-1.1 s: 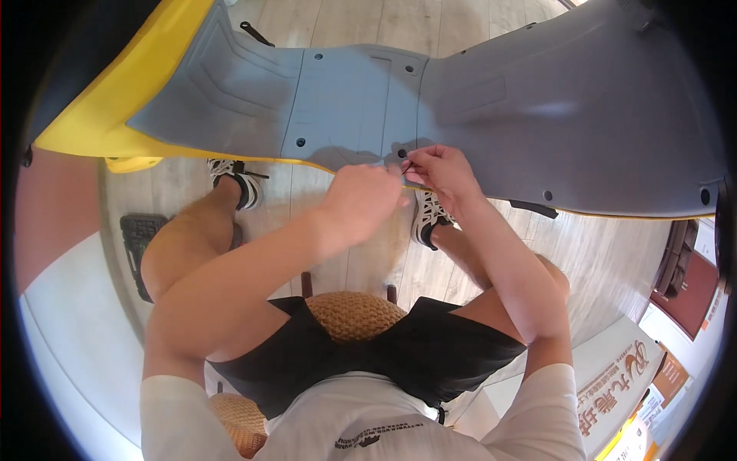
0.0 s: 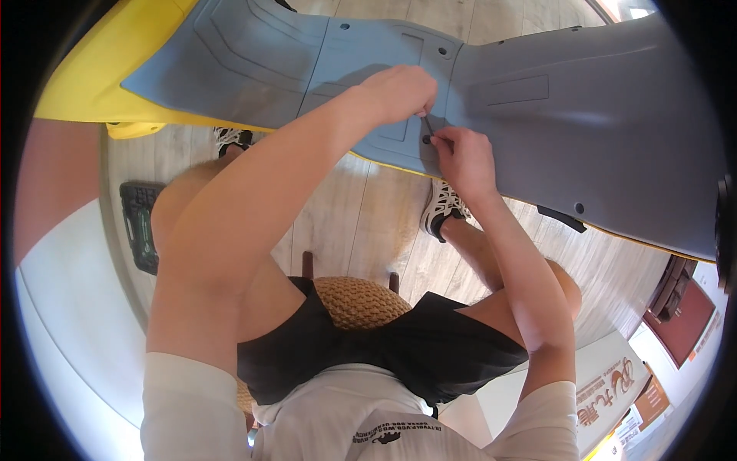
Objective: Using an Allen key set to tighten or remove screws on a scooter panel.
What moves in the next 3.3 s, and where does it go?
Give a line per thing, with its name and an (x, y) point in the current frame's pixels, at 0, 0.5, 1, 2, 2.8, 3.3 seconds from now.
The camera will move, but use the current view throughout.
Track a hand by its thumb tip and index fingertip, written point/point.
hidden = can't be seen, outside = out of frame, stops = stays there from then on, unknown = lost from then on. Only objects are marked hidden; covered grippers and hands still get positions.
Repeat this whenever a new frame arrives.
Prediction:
black Allen key: (428, 126) (427, 126) (416, 134) (459, 136) (438, 133) (440, 132)
left hand: (416, 110)/(416, 110) (414, 109)/(416, 107) (398, 131)/(393, 127) (395, 57)/(402, 54) (382, 27)/(396, 28) (395, 31)/(403, 33)
right hand: (437, 138)/(439, 135) (433, 139)/(435, 136) (433, 140)/(429, 136) (468, 123)/(468, 113) (448, 124)/(452, 119) (451, 123)/(455, 120)

